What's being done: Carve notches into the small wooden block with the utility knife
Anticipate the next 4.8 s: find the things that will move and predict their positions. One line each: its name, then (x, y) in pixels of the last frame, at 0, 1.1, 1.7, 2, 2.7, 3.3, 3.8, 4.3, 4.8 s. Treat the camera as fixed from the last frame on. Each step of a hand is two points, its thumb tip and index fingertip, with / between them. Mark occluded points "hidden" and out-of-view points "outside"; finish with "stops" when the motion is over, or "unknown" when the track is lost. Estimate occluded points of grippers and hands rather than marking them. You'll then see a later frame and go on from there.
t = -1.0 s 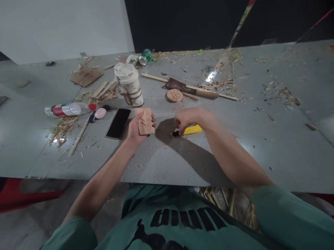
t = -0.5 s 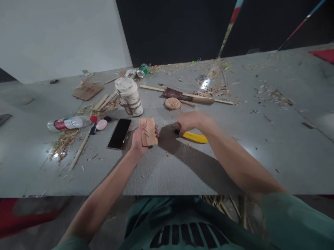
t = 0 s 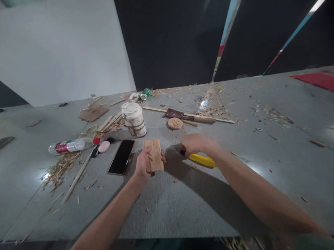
small rectangular wooden block: (153, 156) (151, 158) (153, 159) (154, 161) (156, 164) (154, 160) (156, 162) stops
yellow and black utility knife: (198, 158) (176, 142) (171, 150) (172, 149) (172, 152) (173, 156) (175, 156) (177, 154) (177, 152)
right hand: (183, 157)/(182, 150) (167, 143)/(171, 144) (160, 156)/(169, 157) (163, 155)/(173, 154) unknown

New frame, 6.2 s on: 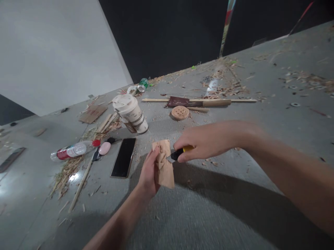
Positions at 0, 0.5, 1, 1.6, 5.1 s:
small rectangular wooden block: (164, 164) (164, 164) (164, 165) (164, 166) (170, 170)
left hand: (162, 144)/(163, 148) (161, 146)/(163, 148) (162, 145)/(164, 149) (162, 146)/(166, 149) (169, 152)/(169, 155)

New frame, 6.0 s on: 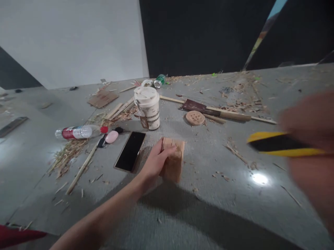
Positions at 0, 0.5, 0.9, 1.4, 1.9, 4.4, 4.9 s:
small rectangular wooden block: (173, 160) (169, 159) (170, 160) (169, 161) (172, 154) (172, 190) hidden
yellow and black utility knife: hidden (212, 158) (208, 161) (206, 163) (206, 164) (195, 177) (192, 185)
left hand: (176, 146)/(174, 145) (169, 145)/(166, 142) (169, 146)/(166, 143) (169, 146)/(167, 144) (169, 147)/(168, 146) (180, 150)/(178, 176) unknown

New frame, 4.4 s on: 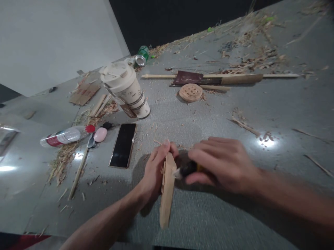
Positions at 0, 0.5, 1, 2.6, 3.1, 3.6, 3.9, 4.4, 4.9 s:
small rectangular wooden block: (168, 188) hidden hidden (168, 183) (180, 201) (171, 179) (167, 170) (168, 176) (170, 192)
yellow and black utility knife: (195, 167) (192, 176) (198, 165) (196, 166) (220, 119) (199, 164) (192, 168) (190, 166) (203, 133)
right hand: (186, 171)/(196, 160) (182, 188)/(191, 175) (185, 174)/(199, 163) (185, 183)/(199, 165) (212, 125)/(217, 130) (192, 175)/(195, 165) (186, 178)/(189, 172) (184, 174)/(192, 165) (203, 141)/(208, 141)

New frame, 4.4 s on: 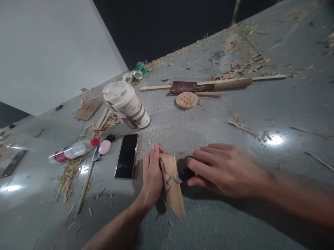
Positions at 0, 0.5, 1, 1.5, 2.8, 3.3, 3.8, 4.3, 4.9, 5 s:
small rectangular wooden block: (172, 184) (174, 200) (172, 181) (175, 187) (175, 178) (175, 179) (176, 179) (178, 180) (181, 183) (182, 184)
yellow and black utility knife: (192, 173) (200, 139) (195, 178) (197, 165) (204, 161) (203, 172) (201, 168) stops
left hand: (155, 142)/(164, 161) (163, 147)/(168, 171) (152, 141)/(163, 159) (157, 141)/(165, 162) (158, 142)/(163, 152) (158, 141)/(164, 150) (160, 142)/(166, 151) (161, 143)/(167, 154) (167, 143)/(170, 157) (169, 144)/(172, 158)
right hand: (186, 181)/(194, 171) (200, 147)/(206, 146) (190, 186)/(195, 177) (191, 173)/(200, 163) (198, 175)/(192, 158) (197, 188)/(182, 166) (195, 182)/(184, 163) (194, 183)/(185, 163) stops

